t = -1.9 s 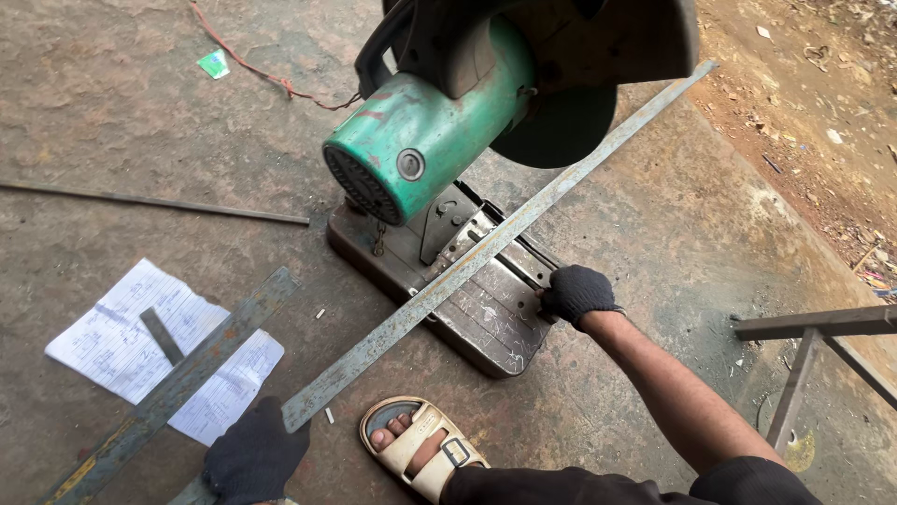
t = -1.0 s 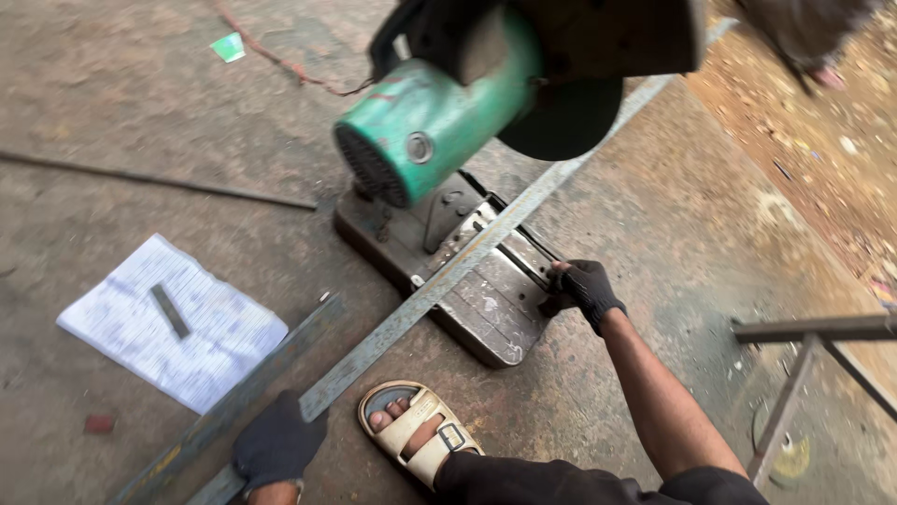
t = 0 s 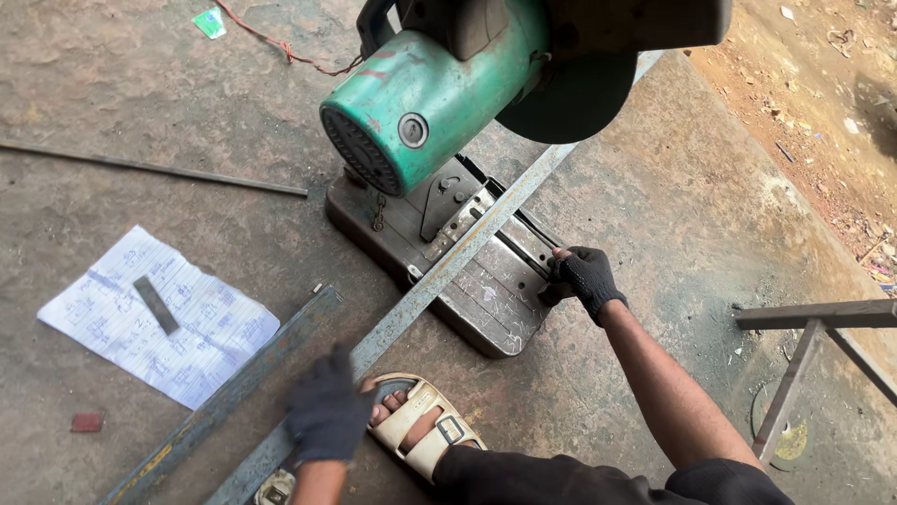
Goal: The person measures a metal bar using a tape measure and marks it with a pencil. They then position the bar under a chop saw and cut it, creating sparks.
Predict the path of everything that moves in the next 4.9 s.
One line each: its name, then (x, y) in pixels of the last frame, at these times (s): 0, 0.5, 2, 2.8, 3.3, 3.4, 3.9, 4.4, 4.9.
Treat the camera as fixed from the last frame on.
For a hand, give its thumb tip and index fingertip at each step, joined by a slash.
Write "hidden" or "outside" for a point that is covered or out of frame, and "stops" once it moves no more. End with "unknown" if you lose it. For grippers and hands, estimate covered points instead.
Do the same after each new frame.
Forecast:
long grey angle iron bar: (413, 306) (429, 286) (238, 425) outside outside outside outside outside outside
tape measure: (275, 490) (275, 490) (275, 490) (275, 490) (275, 490) (275, 490) (275, 490) (255, 466) (261, 448)
left hand: (371, 382)/(334, 342) (391, 347)/(362, 334) (231, 467)/(185, 455) (206, 461)/(181, 450) (210, 464)/(178, 451) (209, 467)/(178, 455) (197, 474)/(174, 460) (313, 456)/(266, 443) (294, 444)/(267, 433)
right hand: (559, 249)/(553, 264) (556, 250)/(553, 265) (345, 331)/(338, 308) (355, 315)/(327, 274) (353, 315)/(326, 271) (354, 317)/(327, 272) (351, 342)/(321, 297) (338, 279)/(261, 226) (328, 345)/(286, 310)

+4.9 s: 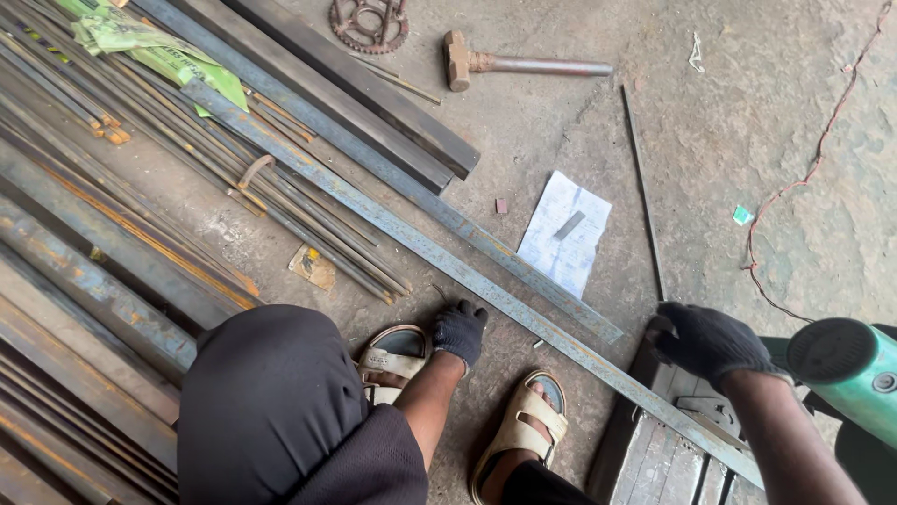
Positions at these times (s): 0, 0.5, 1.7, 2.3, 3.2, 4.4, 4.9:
long grey angle iron bar: (505, 302) (505, 302) (505, 302) (505, 302) (505, 302) (523, 241) (518, 209)
tape measure: (467, 311) (613, 289) (583, 329) (726, 337) (687, 351) (660, 384) (637, 350)
left hand: (474, 334)/(478, 313) (619, 276)/(610, 272) (575, 322)/(573, 336) (408, 128)/(415, 147) (405, 196)/(408, 217) (596, 312)/(569, 307) (584, 283)/(551, 280)
right hand: (652, 340)/(654, 308) (610, 334)/(622, 267) (588, 331)/(586, 333) (716, 338)/(712, 335) (678, 348)/(688, 362) (649, 394)/(649, 396) (621, 359)/(621, 355)

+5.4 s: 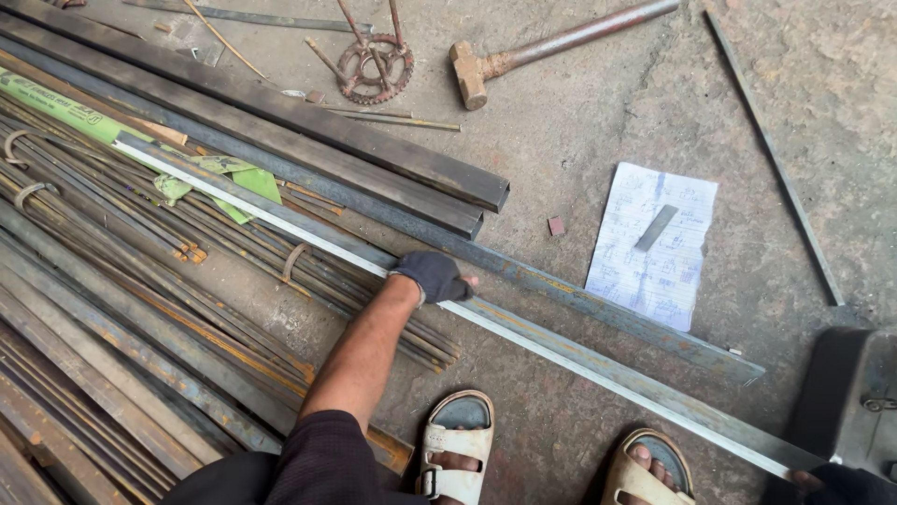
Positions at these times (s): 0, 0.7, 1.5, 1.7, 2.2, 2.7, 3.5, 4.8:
long grey angle iron bar: (505, 318) (571, 342) (669, 407) (614, 390) (542, 355) (562, 390) (576, 400) (614, 408)
tape measure: (806, 480) (766, 475) (761, 489) (766, 498) outside (777, 493) (779, 503) outside
small white chalk piece: (623, 422) (623, 422) (623, 422) (623, 422) (623, 422) (611, 424) (593, 428) outside
left hand: (481, 283)/(449, 288) (654, 397)/(625, 381) (591, 383)/(569, 376) (537, 364)/(521, 364) (597, 397)/(592, 369) (556, 495)/(567, 447) (598, 429)/(583, 405) outside/(661, 504)
right hand: (773, 460)/(791, 475) (746, 465)/(759, 475) (758, 486)/(773, 494) (762, 483)/(777, 495) (765, 495)/outside (768, 487)/(783, 501) (772, 498)/(790, 502) (756, 499)/outside

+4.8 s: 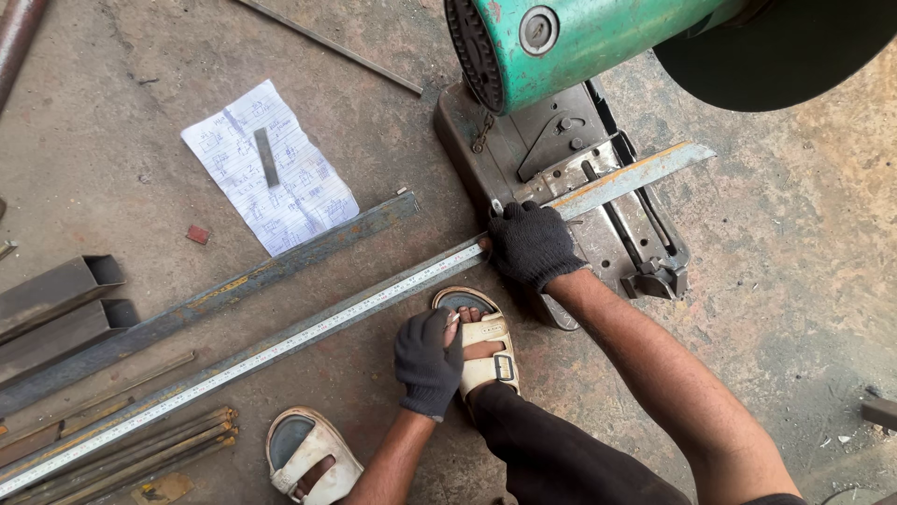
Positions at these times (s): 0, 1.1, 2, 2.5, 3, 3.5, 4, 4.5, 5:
long grey angle iron bar: (315, 318) (350, 299) (336, 300) (327, 304) (342, 297) (370, 291) (331, 301) (317, 308) (331, 301)
tape measure: (493, 244) (562, 203) (526, 223) (523, 221) (568, 195) (576, 196) (543, 208) (531, 213) (528, 217)
small white chalk piece: (453, 318) (416, 236) (309, 287) (306, 289) (307, 291) (339, 284) (292, 299) (285, 303) (314, 285)
left hand: (456, 329)/(444, 312) (427, 232)/(415, 227) (315, 290)/(305, 278) (311, 290)/(303, 277) (312, 292)/(301, 276) (347, 285)/(328, 266) (298, 297)/(289, 289) (290, 300)/(278, 293) (323, 288)/(305, 270)
right hand: (482, 244)/(500, 231) (556, 200)/(582, 196) (515, 226)/(542, 221) (517, 224)/(536, 219) (557, 195)/(587, 199) (565, 195)/(589, 190) (530, 202)/(559, 196) (518, 209)/(540, 216) (518, 214)/(539, 214)

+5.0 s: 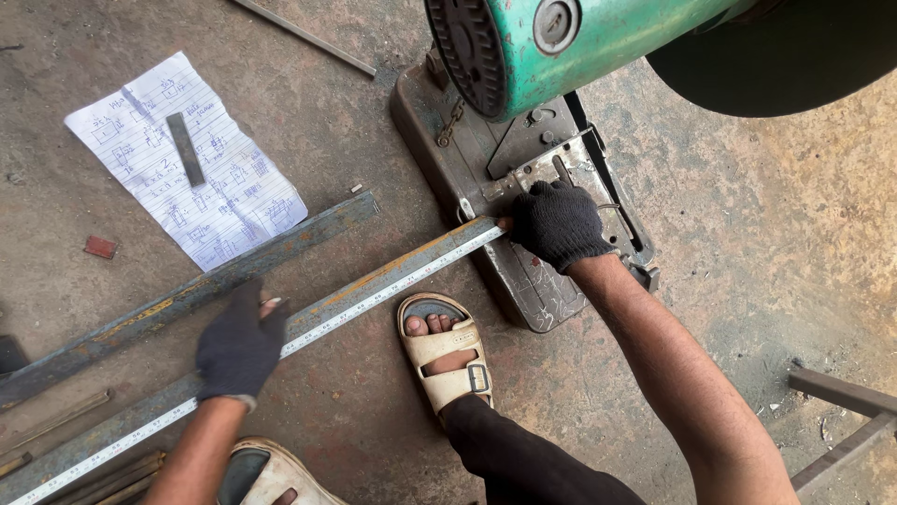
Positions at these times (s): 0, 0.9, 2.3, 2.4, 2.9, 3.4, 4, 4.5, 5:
long grey angle iron bar: (294, 324) (275, 344) (275, 344) (275, 344) (275, 344) (275, 344) (275, 344) (275, 344) (222, 356)
small white chalk piece: (272, 303) (464, 232) hidden hidden hidden (465, 229) (450, 223) (438, 218) (337, 244)
left hand: (284, 307)/(260, 286) (463, 236)/(459, 219) (460, 247)/(454, 224) (459, 248)/(452, 223) (458, 246)/(453, 216) (462, 247)/(455, 222) (457, 247)/(451, 222) (439, 226)/(426, 215) (338, 245)/(334, 248)
right hand: (501, 224)/(520, 222) (499, 222)/(508, 211) (497, 221)/(513, 214) (497, 221)/(515, 214) (497, 224)/(508, 214) (498, 222)/(516, 215) (495, 222)/(513, 215) (495, 222)/(517, 216) (507, 210)/(501, 205)

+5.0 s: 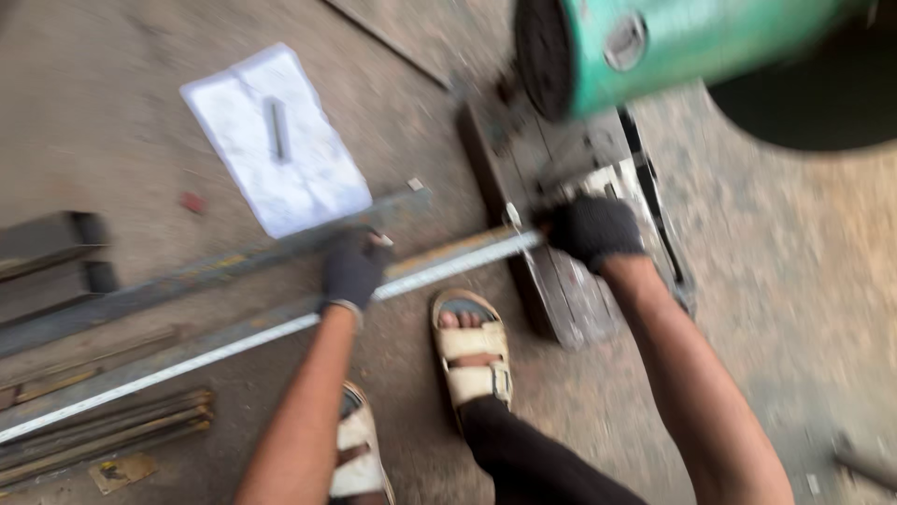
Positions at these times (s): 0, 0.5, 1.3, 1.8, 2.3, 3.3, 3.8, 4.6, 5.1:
long grey angle iron bar: (266, 323) (208, 326) (232, 318) (227, 321) stops
tape measure: (549, 234) (572, 237) (566, 236) stops
right hand: (546, 227)/(540, 222) (568, 243)/(585, 239) (556, 238)/(581, 240) (553, 242)/(576, 235) (558, 243)/(578, 239) (556, 239)/(580, 237) stops

